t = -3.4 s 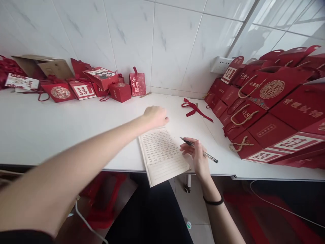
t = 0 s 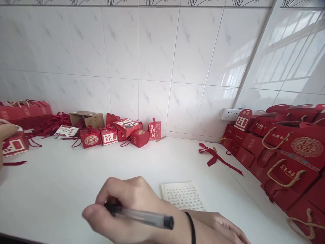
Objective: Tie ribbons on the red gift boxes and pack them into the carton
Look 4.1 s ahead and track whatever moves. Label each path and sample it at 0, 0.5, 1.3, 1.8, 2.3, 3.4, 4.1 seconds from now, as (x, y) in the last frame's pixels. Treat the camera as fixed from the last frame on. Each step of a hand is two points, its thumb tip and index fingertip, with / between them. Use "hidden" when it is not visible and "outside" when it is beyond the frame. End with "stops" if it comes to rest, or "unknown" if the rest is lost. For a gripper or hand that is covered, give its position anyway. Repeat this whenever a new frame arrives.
clear pen with black grip: (136, 215) (156, 202) (214, 174) (200, 176) (200, 172) (208, 179) (209, 172)
small red gift box with ribbon bow: (140, 138) (140, 138) (140, 138) (141, 137) (156, 143) (190, 157) (181, 162)
right hand: (81, 219)/(105, 213) (117, 193)/(128, 195) (202, 163)/(199, 167) (195, 165)/(196, 171) (207, 173)/(197, 166) (201, 163)/(205, 155) (192, 167)/(189, 170)

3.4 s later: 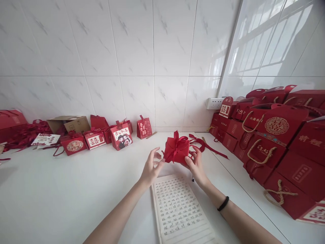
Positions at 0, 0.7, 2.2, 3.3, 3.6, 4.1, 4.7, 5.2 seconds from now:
clear pen with black grip: (193, 169) (194, 161) hidden (193, 175) (193, 175) (193, 175) (194, 173) (194, 172)
small red gift box with ribbon bow: (177, 150) (168, 156) (171, 162) (175, 161) (174, 160) (175, 161) stops
left hand: (163, 159)/(161, 149) (162, 157)/(161, 147) (165, 157)/(161, 156) (166, 164)/(168, 158) (168, 162)/(167, 155) (167, 159)/(163, 165) (166, 163)/(160, 168) (162, 163)/(155, 168)
right hand: (185, 155)/(191, 146) (177, 160)/(176, 163) (184, 157)/(183, 161) (186, 152)/(189, 161) (185, 152)/(187, 162) (186, 152)/(189, 161) (189, 150)/(188, 157) (192, 148)/(191, 155)

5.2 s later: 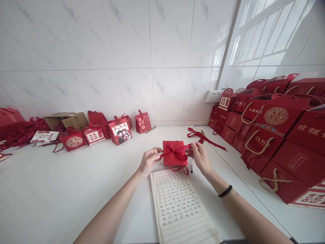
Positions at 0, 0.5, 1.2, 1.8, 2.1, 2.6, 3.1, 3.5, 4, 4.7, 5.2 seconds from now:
clear pen with black grip: (192, 163) (192, 164) (192, 167) stops
left hand: (161, 156)/(154, 160) (158, 156)/(152, 160) (163, 153)/(163, 154) (163, 152)/(163, 154) (164, 153)/(162, 158) (164, 158)/(162, 162) (164, 158)/(164, 158) (167, 158)/(166, 160) (166, 153)/(166, 158) (165, 151)/(162, 154) (165, 151)/(165, 156)
right hand: (191, 140)/(190, 148) (192, 140)/(192, 148) (183, 148)/(189, 141) (181, 151)/(182, 154) (182, 149)/(183, 155) (182, 149)/(185, 149) (182, 151)/(185, 155) (182, 153)/(184, 156) (181, 155)/(184, 157) stops

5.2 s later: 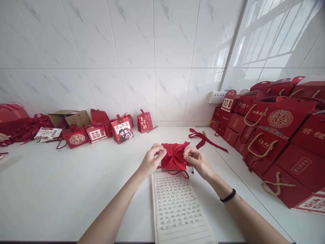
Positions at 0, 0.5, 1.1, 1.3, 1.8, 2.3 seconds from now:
left hand: (167, 151)/(166, 156) (167, 152)/(162, 155) (164, 152)/(162, 153) (164, 153)/(162, 154) (163, 150)/(157, 158) (166, 153)/(161, 151)
right hand: (183, 156)/(186, 159) (183, 157)/(186, 158) (183, 151)/(186, 152) (179, 153)/(187, 160) (182, 150)/(188, 160) (185, 148)/(189, 158)

